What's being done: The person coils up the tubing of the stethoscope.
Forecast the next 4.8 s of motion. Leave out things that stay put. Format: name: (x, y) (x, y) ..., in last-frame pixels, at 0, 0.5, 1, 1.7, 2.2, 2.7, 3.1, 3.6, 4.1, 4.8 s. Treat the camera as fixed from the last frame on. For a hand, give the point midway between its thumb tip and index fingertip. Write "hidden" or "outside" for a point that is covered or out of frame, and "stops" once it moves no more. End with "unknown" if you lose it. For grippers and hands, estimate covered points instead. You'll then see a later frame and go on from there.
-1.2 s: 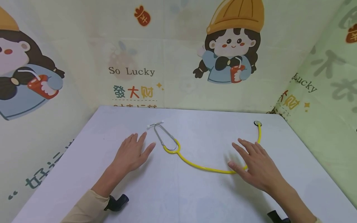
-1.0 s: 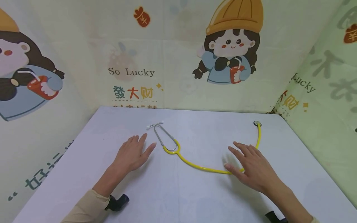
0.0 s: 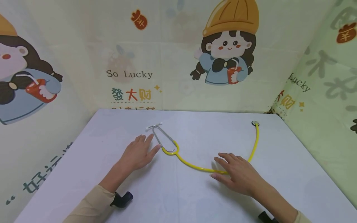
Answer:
left hand: (154, 143) (158, 142) (157, 142) (160, 139) (160, 138) (160, 138) (159, 138) (156, 139) (153, 142) (152, 149)
right hand: (214, 169) (209, 172) (206, 175) (207, 178) (207, 178) (207, 178) (208, 179) (210, 179) (213, 179) (214, 178)

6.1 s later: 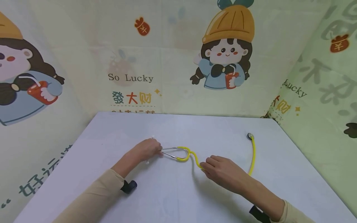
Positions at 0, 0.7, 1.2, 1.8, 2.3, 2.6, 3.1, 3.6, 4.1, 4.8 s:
yellow stethoscope: (196, 157) (192, 154) (189, 167) (197, 171) (201, 169) (201, 170) (203, 170) (204, 168) (200, 159) (198, 152)
left hand: (159, 157) (164, 161) (169, 165) (174, 170) (177, 173) (179, 174) (179, 174) (180, 173) (179, 167) (181, 161)
right hand: (203, 172) (193, 168) (188, 165) (185, 161) (184, 157) (184, 156) (186, 157) (187, 157) (187, 163) (186, 168)

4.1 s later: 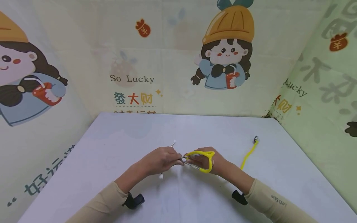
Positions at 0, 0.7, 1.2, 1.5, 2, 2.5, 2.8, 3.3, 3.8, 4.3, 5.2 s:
yellow stethoscope: (201, 157) (199, 151) (196, 147) (194, 147) (193, 151) (194, 155) (190, 157) (194, 166) (196, 164) (198, 159) (195, 150)
left hand: (180, 166) (182, 160) (180, 158) (178, 157) (176, 159) (178, 162) (178, 164) (177, 168) (180, 171) (183, 167) (184, 152)
right hand: (188, 162) (187, 167) (189, 167) (189, 169) (189, 174) (196, 176) (195, 171) (189, 160) (189, 152) (191, 145) (194, 152)

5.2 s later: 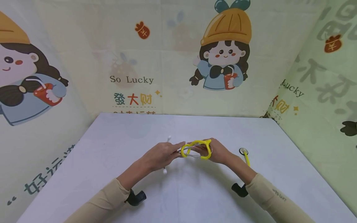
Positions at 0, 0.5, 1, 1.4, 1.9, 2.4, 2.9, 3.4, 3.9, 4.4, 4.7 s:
yellow stethoscope: (194, 149) (190, 141) (184, 139) (184, 142) (186, 149) (189, 159) (191, 161) (193, 163) (193, 163) (192, 154) (191, 149)
left hand: (183, 151) (180, 146) (176, 144) (175, 146) (177, 152) (178, 160) (179, 163) (182, 167) (184, 167) (183, 160) (182, 154)
right hand: (192, 151) (189, 148) (191, 160) (195, 166) (198, 163) (193, 157) (193, 152) (192, 152) (191, 152) (193, 158) (192, 156)

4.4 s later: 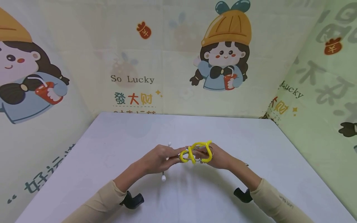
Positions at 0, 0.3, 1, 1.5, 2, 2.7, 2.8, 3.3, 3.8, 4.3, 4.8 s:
yellow stethoscope: (192, 154) (191, 148) (182, 141) (181, 142) (185, 151) (190, 160) (191, 162) (194, 166) (192, 160) (189, 153) (186, 149)
left hand: (184, 159) (182, 153) (176, 146) (174, 148) (177, 154) (180, 164) (181, 165) (184, 169) (183, 165) (180, 157) (178, 154)
right hand: (193, 157) (192, 155) (194, 169) (197, 171) (195, 167) (197, 152) (197, 152) (198, 151) (200, 155) (198, 159) (195, 164)

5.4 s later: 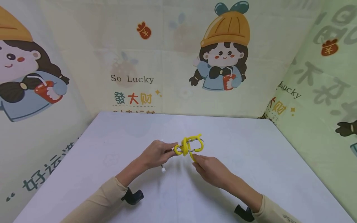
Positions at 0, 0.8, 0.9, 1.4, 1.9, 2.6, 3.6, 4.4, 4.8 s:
right hand: (193, 166) (195, 173) (196, 173) (191, 171) (187, 167) (191, 158) (194, 157) (196, 155) (197, 157)

